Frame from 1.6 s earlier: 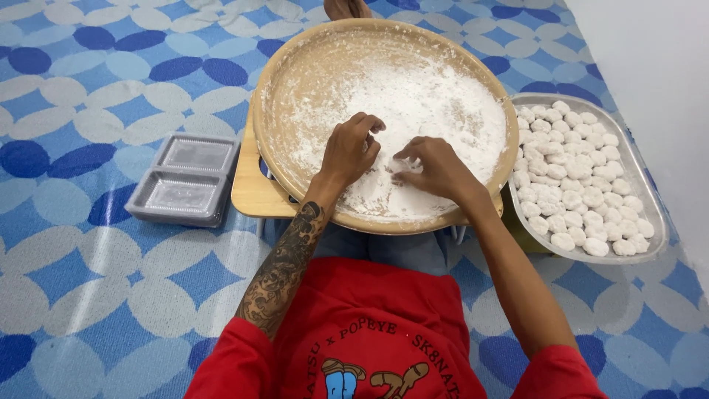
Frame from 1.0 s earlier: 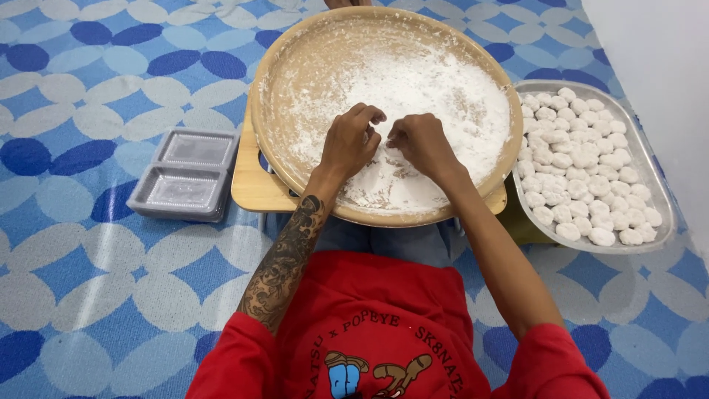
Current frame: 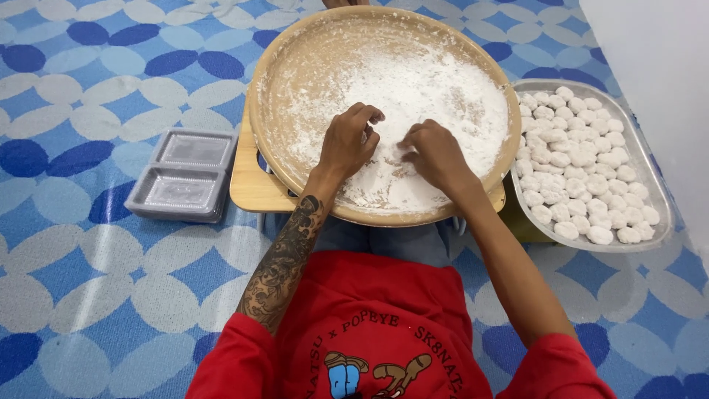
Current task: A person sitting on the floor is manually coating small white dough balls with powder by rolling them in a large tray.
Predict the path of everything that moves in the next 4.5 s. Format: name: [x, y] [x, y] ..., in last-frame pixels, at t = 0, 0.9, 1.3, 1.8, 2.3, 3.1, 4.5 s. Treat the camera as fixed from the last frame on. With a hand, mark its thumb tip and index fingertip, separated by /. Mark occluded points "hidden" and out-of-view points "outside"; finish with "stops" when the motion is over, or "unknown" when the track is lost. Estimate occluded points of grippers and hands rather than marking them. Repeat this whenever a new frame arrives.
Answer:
small white powdered dough ball: hidden [395, 150] [402, 116] [405, 100] [404, 99] [410, 105] [409, 106]
left hand: [369, 132]/[380, 119] [369, 133]/[380, 120] [391, 122]/[396, 106] [404, 106]/[402, 86] [401, 104]/[399, 88] [406, 112]/[406, 91] [407, 112]/[401, 84]
right hand: [404, 156]/[403, 148] [393, 156]/[392, 145] [405, 106]/[412, 95] [407, 104]/[410, 96] [407, 108]/[410, 94] [416, 106]/[421, 99] [416, 105]/[418, 98]

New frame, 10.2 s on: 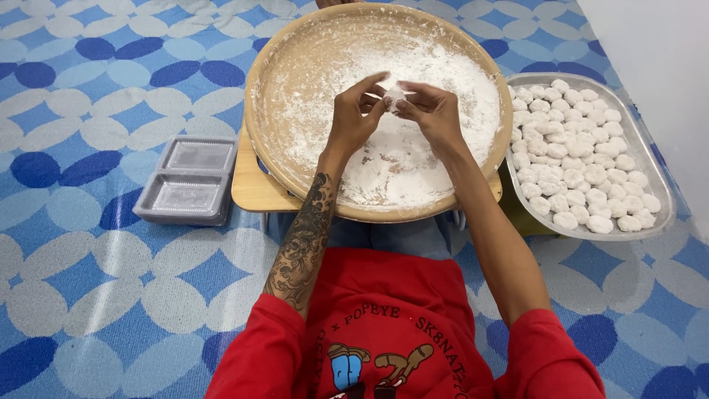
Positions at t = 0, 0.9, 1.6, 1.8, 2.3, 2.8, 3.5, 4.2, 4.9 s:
left hand: [388, 99]/[387, 77] [401, 106]/[396, 84] [382, 90]/[383, 83] [383, 92]/[384, 81] [393, 95]/[388, 88] [389, 99]/[388, 92] [385, 95]/[385, 85] [386, 96]/[386, 83] [390, 98]/[388, 89]
right hand: [394, 100]/[398, 84] [402, 86]/[405, 89] [382, 98]/[386, 80] [390, 90]/[391, 79] [395, 97]/[395, 87] [395, 97]/[395, 84] [390, 89]/[391, 84] [389, 92]/[392, 80] [399, 85]/[396, 87]

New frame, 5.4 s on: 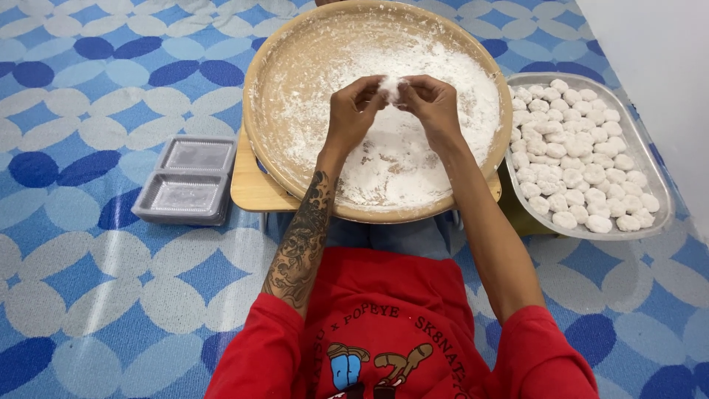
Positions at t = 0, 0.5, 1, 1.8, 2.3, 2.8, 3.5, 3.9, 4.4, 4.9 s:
right hand: [398, 89]/[397, 82] [399, 86]/[397, 84] [392, 97]/[393, 80] [397, 88]/[394, 81] [382, 98]/[386, 82] [387, 94]/[392, 81] [399, 86]/[402, 82] [392, 92]/[393, 83] [385, 107]/[393, 83] [397, 89]/[398, 83]

